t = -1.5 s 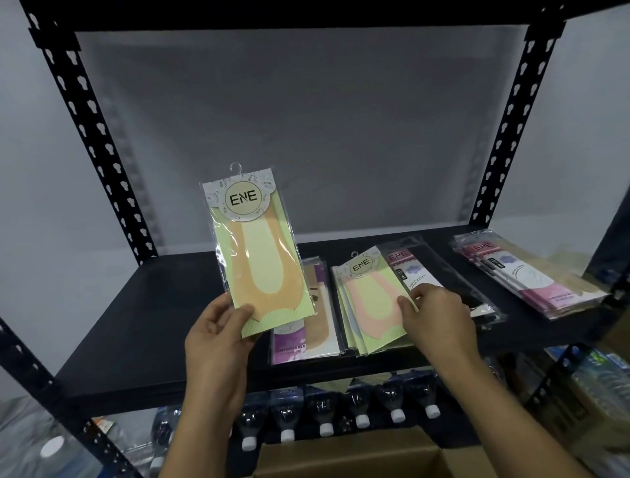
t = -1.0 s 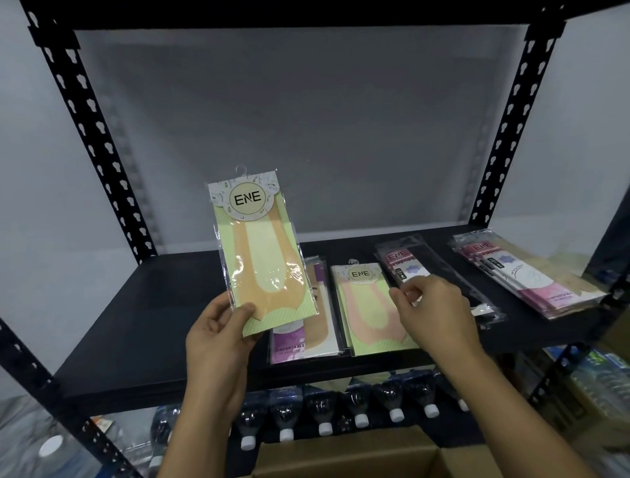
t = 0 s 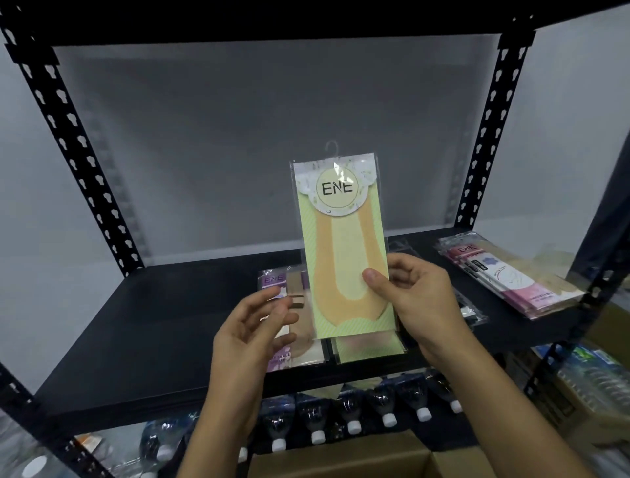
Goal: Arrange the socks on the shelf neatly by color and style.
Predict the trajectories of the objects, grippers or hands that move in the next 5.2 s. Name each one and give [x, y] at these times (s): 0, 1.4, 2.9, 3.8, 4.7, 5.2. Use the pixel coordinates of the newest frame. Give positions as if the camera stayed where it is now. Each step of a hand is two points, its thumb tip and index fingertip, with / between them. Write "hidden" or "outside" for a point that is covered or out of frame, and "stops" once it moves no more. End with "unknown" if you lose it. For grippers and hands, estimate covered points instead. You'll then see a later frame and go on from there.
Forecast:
green packet of peach liner socks: [345, 246] [354, 312] [364, 312] [364, 312] [357, 311] [356, 308]
stack of green liner sock packets: [366, 344] [366, 344] [366, 344] [366, 344] [350, 318] [353, 313]
purple-label beige sock packets: [294, 315] [294, 315] [285, 318] [192, 321] [194, 316] [194, 316]
left hand: [286, 308]/[284, 290] [256, 326]/[259, 319] [269, 337]/[265, 339] [165, 342]/[167, 341] [330, 324]/[314, 312] [345, 325]/[340, 329]
right hand: [365, 273]/[369, 260] [352, 292]/[354, 284] [303, 328]/[312, 321] [197, 330]/[216, 326] [349, 310]/[370, 301] [377, 332]/[377, 325]

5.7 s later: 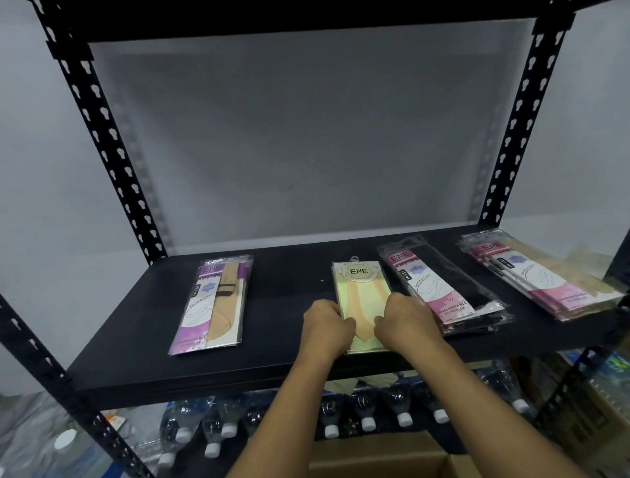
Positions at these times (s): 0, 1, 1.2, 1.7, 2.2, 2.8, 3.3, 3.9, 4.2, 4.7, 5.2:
green packet of peach liner socks: [363, 304] [306, 289] stops
stack of green liner sock packets: [361, 307] [306, 293] stops
pink-label black sock packets: [443, 285] [443, 285] [443, 285] [443, 285] [430, 283] [418, 279] [387, 274] [387, 275] [395, 274] [397, 280] [397, 280]
pink-label beige sock packets: [538, 274] [538, 274] [538, 274] [538, 274] [538, 274] [538, 274] [538, 274] [538, 274] [538, 274] [523, 270] [524, 268]
left hand: [348, 318]/[347, 319] [287, 304]/[290, 301] [287, 306]/[289, 303] [359, 286]/[345, 271] [451, 300]/[450, 297] [426, 298]/[430, 293] [390, 291]/[396, 283] [388, 292]/[388, 285] [404, 280]/[388, 270] [555, 287]/[523, 277] [559, 290]/[539, 278]
right hand: [378, 319]/[391, 309] [320, 295]/[331, 285] [321, 296]/[332, 282] [399, 269]/[408, 264] [476, 286]/[477, 299] [456, 287]/[454, 295] [420, 280]/[418, 291] [418, 278]/[413, 294] [442, 267]/[440, 282] [564, 267]/[570, 266] [568, 277]/[574, 279]

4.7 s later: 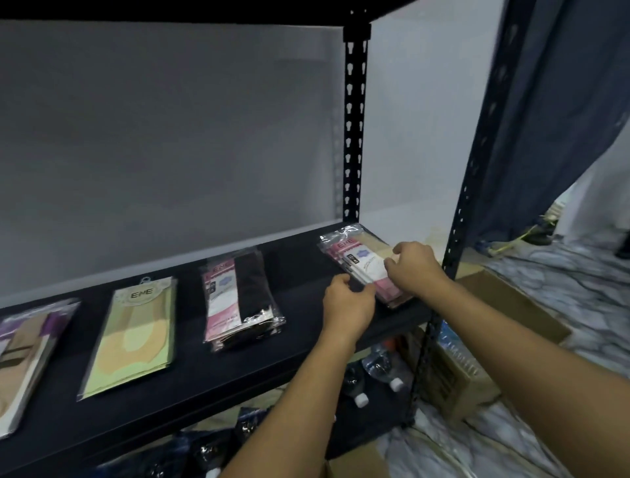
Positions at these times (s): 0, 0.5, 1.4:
pink-label beige sock packets: [367, 263] [369, 261] [324, 269]
left hand: [374, 281]/[355, 274] [388, 280]/[376, 270] [332, 296]/[327, 280]
right hand: [388, 257]/[396, 255] [398, 265]/[404, 265] [343, 275]/[355, 277]

